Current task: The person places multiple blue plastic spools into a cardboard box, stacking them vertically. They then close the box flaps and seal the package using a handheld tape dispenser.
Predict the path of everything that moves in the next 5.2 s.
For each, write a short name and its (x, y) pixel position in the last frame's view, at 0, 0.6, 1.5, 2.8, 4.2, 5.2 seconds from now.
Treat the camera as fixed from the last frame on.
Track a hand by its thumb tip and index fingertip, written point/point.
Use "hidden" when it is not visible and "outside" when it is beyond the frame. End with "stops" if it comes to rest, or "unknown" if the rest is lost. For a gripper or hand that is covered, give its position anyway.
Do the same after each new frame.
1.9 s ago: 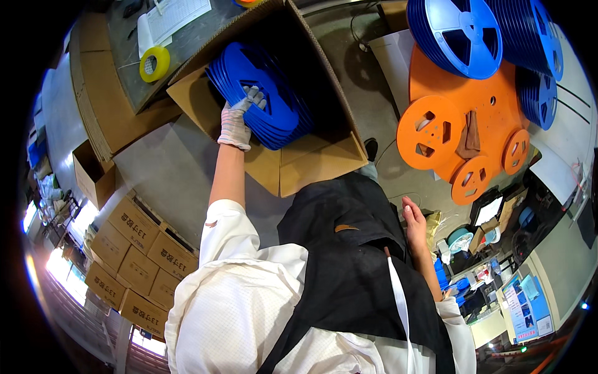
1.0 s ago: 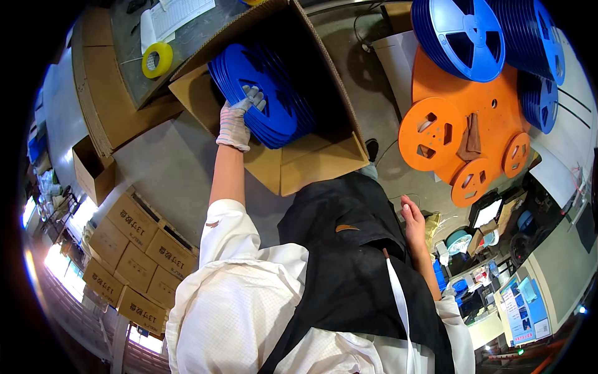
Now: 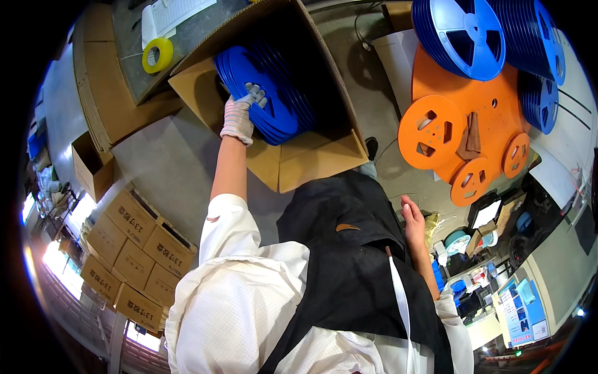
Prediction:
small bunch of blue plastic spools: (258, 94) (242, 99) (239, 101) (266, 114) hidden hidden
stack of blue plastic spools: (462, 33) (462, 33) (462, 33) (471, 28) (254, 319) (263, 305)
left hand: (256, 89)/(250, 85) (237, 100)/(234, 92) (223, 105)/(227, 97) (289, 202)/(283, 196) (237, 194)/(208, 168) (285, 230)/(283, 210)

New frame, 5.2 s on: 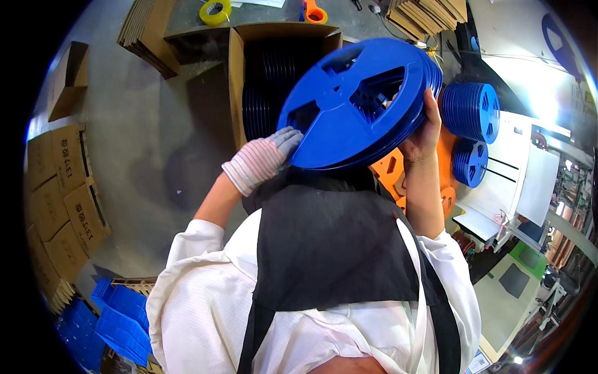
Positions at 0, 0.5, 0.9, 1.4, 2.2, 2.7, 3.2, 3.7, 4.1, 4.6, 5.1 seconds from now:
stack of blue plastic spools: (355, 105) (394, 114) (387, 110) (373, 107) (392, 123) (393, 118) (385, 113) (388, 114) (391, 139) stops
few blue plastic spools: hidden (275, 84) (230, 84) (287, 79) (290, 87) (255, 102) (234, 77) (258, 77) (266, 95) (255, 80) (264, 78)
left hand: (287, 158)/(300, 134) (226, 140)/(238, 130) (236, 128)/(233, 115) (291, 153)/(293, 138) (226, 117)/(240, 113) (247, 128)/(252, 118) (264, 151)/(256, 124) (266, 130)/(265, 107) (274, 93)/(270, 90) (258, 80)/(257, 76) (265, 84)/(265, 78)
right hand: (428, 91)/(403, 86) (454, 124)/(434, 119) (466, 135)/(444, 132) (462, 127)/(442, 128) (421, 113)/(412, 111) (440, 142)/(430, 124) (457, 166)/(447, 140) (460, 163)/(448, 134) (436, 167)/(428, 149) (434, 170)/(427, 153) (434, 170)/(426, 155)

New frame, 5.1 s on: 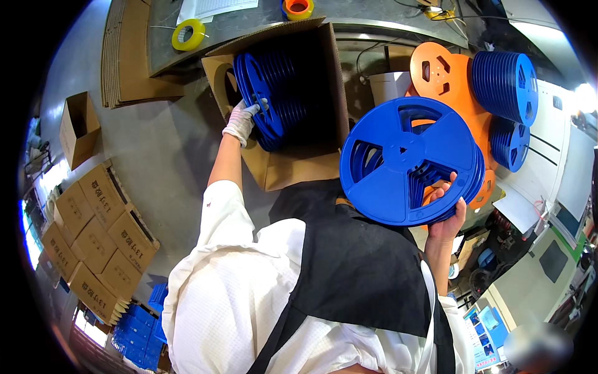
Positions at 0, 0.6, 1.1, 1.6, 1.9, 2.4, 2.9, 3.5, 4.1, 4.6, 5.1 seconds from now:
stack of blue plastic spools: (411, 161) (409, 161) (409, 163) (397, 155) (378, 167) (367, 153) (357, 157) (385, 134) (373, 129) (376, 153) (380, 161)
blue plastic spool: hidden hidden hidden hidden hidden hidden (220, 178) (178, 193) (188, 185) (239, 120) (253, 99)
left hand: (260, 104)/(260, 97) (260, 109)/(259, 99) (254, 108)/(250, 97) (294, 101)/(287, 88) (370, 162)/(366, 128) (342, 162)/(317, 131) (213, 197)/(250, 163) (174, 215)/(188, 175) (186, 207)/(202, 174) (242, 122)/(249, 122) (252, 99)/(260, 103)
right hand: (459, 197)/(452, 172) (457, 197)/(450, 172) (456, 199)/(449, 174) (464, 193)/(449, 168) (456, 197)/(431, 171) (434, 200)/(397, 154) (402, 173)/(389, 149) (487, 204)/(471, 176) (487, 202)/(460, 154) (457, 197)/(435, 167) (450, 199)/(428, 177)

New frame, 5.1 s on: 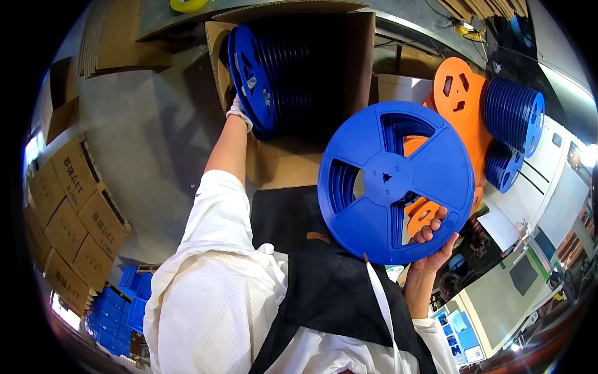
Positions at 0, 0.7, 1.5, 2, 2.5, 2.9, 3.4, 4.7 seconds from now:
stack of blue plastic spools: (394, 181) (393, 203) (415, 211) (435, 167) (441, 173) (413, 174) (402, 181) (427, 181)
blue plastic spool: hidden hidden (251, 175) (205, 198) (166, 182) (229, 123) (238, 84) hidden
left hand: (250, 81)/(258, 86) (331, 164)/(327, 141) (280, 216)/(309, 161) (193, 217)/(220, 179) (173, 199)/(184, 164) (231, 131)/(236, 122) (239, 86)/(248, 89) (297, 155)/(281, 131)
right hand: (460, 234)/(441, 207) (466, 245)/(441, 220) (440, 266)/(428, 223) (496, 238)/(488, 209) (493, 246)/(496, 229) (480, 238)/(471, 210) (464, 235)/(452, 212) (494, 251)/(480, 213)

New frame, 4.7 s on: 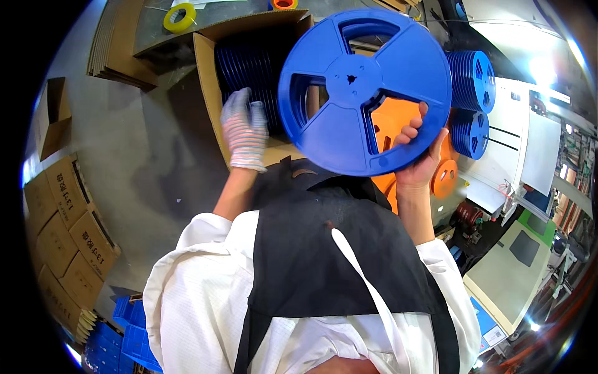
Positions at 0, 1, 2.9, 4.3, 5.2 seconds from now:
stack of blue plastic spools: (363, 91) (388, 91) hidden (282, 106) (218, 91)
blue plastic spool: hidden (218, 102) hidden (281, 109) (211, 94)
left hand: (265, 104)/(253, 90) (201, 119)/(244, 84) unknown
right hand: (449, 134)/(419, 106) (472, 139)/(449, 106) (376, 81)/(385, 58) (247, 207)/(216, 174) (326, 165)/(324, 156)

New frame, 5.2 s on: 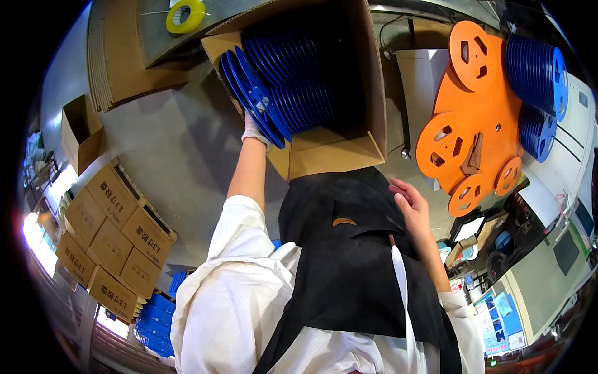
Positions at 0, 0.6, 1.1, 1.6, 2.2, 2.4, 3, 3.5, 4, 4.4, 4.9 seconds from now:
stack of blue plastic spools: (259, 95) (257, 82) hidden hidden hidden hidden hidden hidden hidden hidden hidden
blue plastic spool: (250, 100) (248, 85) hidden hidden hidden hidden hidden hidden hidden hidden hidden
blue plastic spool: (559, 84) (559, 84) (559, 84) (559, 84) (563, 87) (567, 96) (489, 107) (353, 199) (383, 164) (381, 186) (221, 324)
blue plastic spool: hidden hidden hidden hidden (555, 83) (558, 91) (472, 95) (357, 165) (382, 131) (396, 161) (471, 85)
left hand: (268, 99)/(263, 93) (252, 82)/(257, 77) (290, 163)/(293, 162) (287, 172)/(283, 166) (323, 183)/(319, 179) (337, 166)/(334, 159) (276, 139)/(263, 124) (343, 176)/(305, 127) (224, 149)/(202, 135) (333, 134)/(297, 104) (235, 285)/(241, 223)
right hand: (395, 195)/(394, 180) (394, 191)/(391, 178) (397, 177)/(394, 165) (462, 115)/(465, 101) (535, 68)/(547, 67) (540, 90)/(549, 86) (526, 154)/(524, 149) (475, 182)/(452, 185) (501, 162)/(480, 163) (511, 212)/(482, 196) (544, 181)/(534, 172)

